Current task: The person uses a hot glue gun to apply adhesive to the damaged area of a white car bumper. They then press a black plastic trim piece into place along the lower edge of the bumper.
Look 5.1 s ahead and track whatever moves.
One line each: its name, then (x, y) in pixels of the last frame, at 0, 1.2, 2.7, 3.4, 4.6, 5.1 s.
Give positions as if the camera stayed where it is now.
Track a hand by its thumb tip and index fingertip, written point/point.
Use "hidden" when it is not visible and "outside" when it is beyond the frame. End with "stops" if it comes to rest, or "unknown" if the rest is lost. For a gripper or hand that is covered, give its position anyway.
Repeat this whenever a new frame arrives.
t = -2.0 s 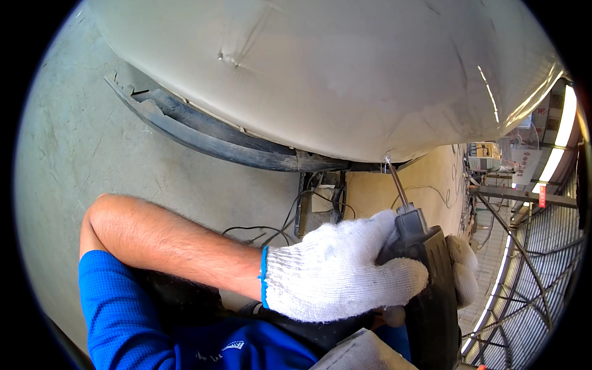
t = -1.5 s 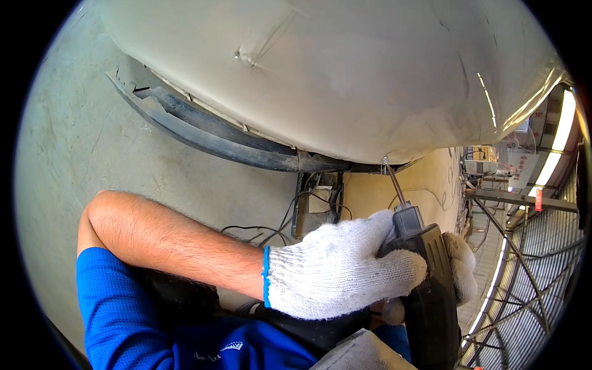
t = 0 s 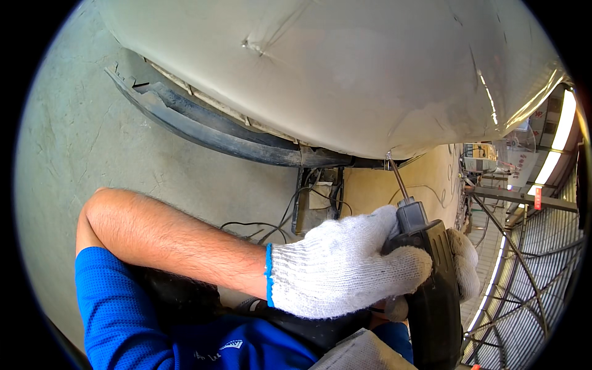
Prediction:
left hand: (428, 258)/(391, 255) (429, 258)/(391, 255) (419, 262)/(396, 237) (430, 255)/(397, 246) (427, 253)/(398, 245) (422, 243)/(392, 255)
right hand: (400, 269)/(438, 258) (393, 274)/(445, 262) (386, 301)/(456, 262) (399, 287)/(451, 252) (394, 285)/(453, 250) (401, 280)/(450, 255)

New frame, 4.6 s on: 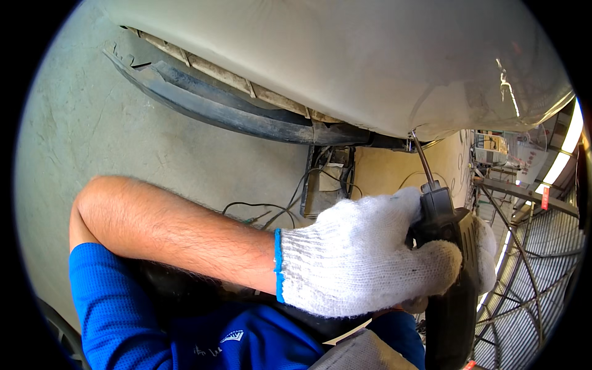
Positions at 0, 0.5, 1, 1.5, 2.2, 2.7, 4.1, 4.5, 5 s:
left hand: (450, 252)/(417, 240) (446, 242)/(410, 251) (450, 245)/(414, 251) (459, 254)/(421, 259) (471, 253)/(426, 263) (459, 260)/(420, 255) unknown
right hand: (411, 285)/(474, 249) (418, 279)/(470, 254) (418, 276)/(466, 255) (423, 280)/(468, 261) (423, 279)/(465, 263) (427, 271)/(463, 263) (426, 234)/(471, 248) (426, 235)/(474, 237) (435, 226)/(479, 239)

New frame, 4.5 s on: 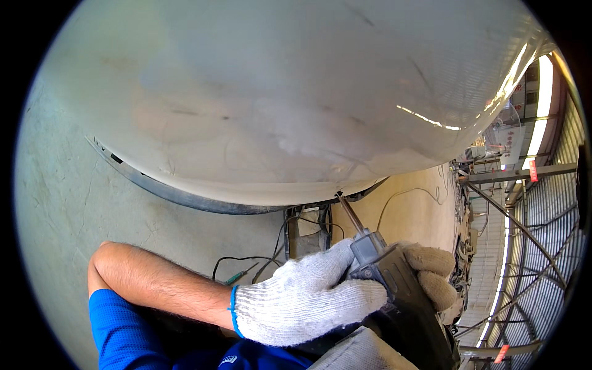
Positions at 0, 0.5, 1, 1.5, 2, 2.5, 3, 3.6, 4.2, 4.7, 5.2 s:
black and grey corded hot stapler (glue-type) gun: (397, 288) (402, 288) (408, 287) (408, 292) (422, 290) (385, 303) (392, 291) (382, 277) (375, 276) (380, 278) (374, 278)
right hand: (372, 277)/(423, 268) (378, 269)/(429, 269) (393, 283)/(404, 282) (390, 301)/(421, 276) (396, 295)/(434, 266) (354, 295)/(405, 281) (380, 276)/(392, 264) (365, 205)/(344, 195) (377, 211)/(359, 192) (356, 222)/(339, 199) (341, 230)/(341, 207)

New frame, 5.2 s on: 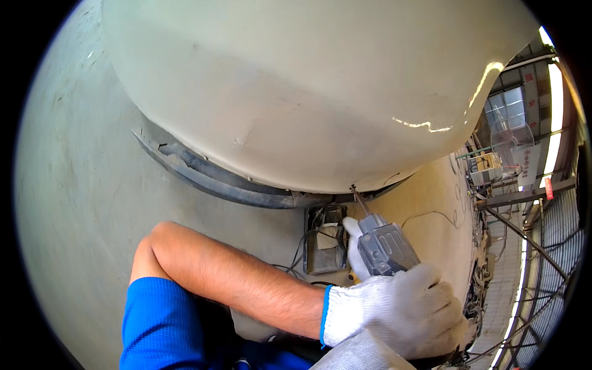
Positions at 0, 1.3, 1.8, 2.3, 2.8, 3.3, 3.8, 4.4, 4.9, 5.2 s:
black and grey corded hot stapler (glue-type) gun: (394, 261) (402, 264) (404, 266) (396, 266) (395, 263) (397, 268) (330, 306) (270, 275) (267, 278) (265, 279)
left hand: (438, 332)/(447, 321) (440, 332)/(443, 328) (436, 334)/(442, 332) (427, 333)/(444, 330) (433, 334)/(441, 328) (427, 336)/(427, 330) (363, 353)/(368, 347) (286, 310)/(308, 290) (286, 310)/(302, 295) (287, 311)/(302, 295)
right hand: (363, 230)/(363, 210) (344, 217)/(347, 187) (341, 223)/(351, 189) (360, 190)/(367, 190) (358, 187)/(368, 190) (357, 192)/(370, 195) (355, 191)/(366, 196) (327, 231)/(331, 206) (335, 218)/(339, 186) (324, 224)/(331, 192)

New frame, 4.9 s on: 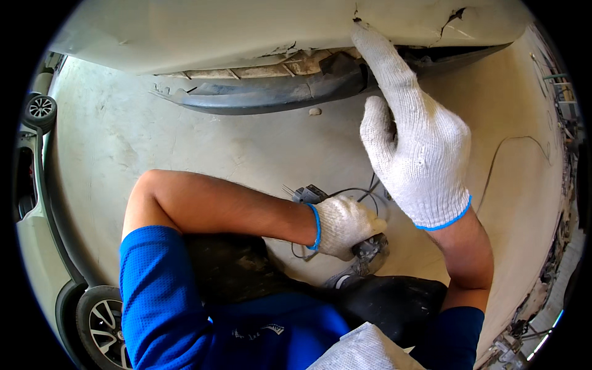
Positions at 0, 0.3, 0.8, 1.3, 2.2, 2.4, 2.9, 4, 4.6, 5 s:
left hand: (347, 248)/(370, 228) (348, 249)/(370, 229) (342, 251)/(364, 233) (343, 249)/(363, 231) (343, 248)/(365, 230) (342, 246)/(361, 230) (345, 247)/(362, 231) (343, 240)/(355, 226) (340, 239)/(351, 226) (338, 239)/(350, 226)
right hand: (384, 104)/(359, 39) (375, 119)/(357, 56) (363, 118)/(344, 53) (373, 106)/(367, 41) (370, 111)/(353, 51) (382, 109)/(372, 57) (389, 75)/(358, 31) (439, 87)/(433, 55) (383, 74)/(357, 52) (400, 69)/(380, 47)

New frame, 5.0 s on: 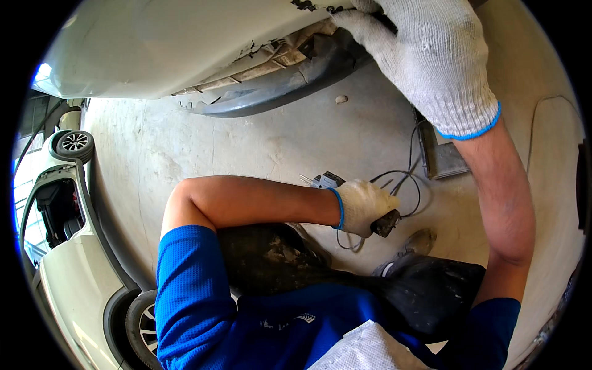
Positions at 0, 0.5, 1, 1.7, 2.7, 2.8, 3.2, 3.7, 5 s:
black and grey corded hot stapler (glue-type) gun: (340, 190) (353, 173) (319, 155) (325, 161) (327, 161) (330, 159) (331, 159) (332, 158) (340, 152)
left hand: (368, 227)/(380, 212) (364, 189)/(368, 163) (337, 163)/(330, 143) (337, 160)/(338, 145) stops
right hand: (363, 24)/(318, 8) (453, 63)/(447, 50) (467, 165)/(469, 161) (436, 156)/(438, 151) (432, 154)/(432, 152) (434, 154)/(434, 153) (433, 156)/(434, 156) (433, 153)/(434, 155) (430, 148)/(428, 146)

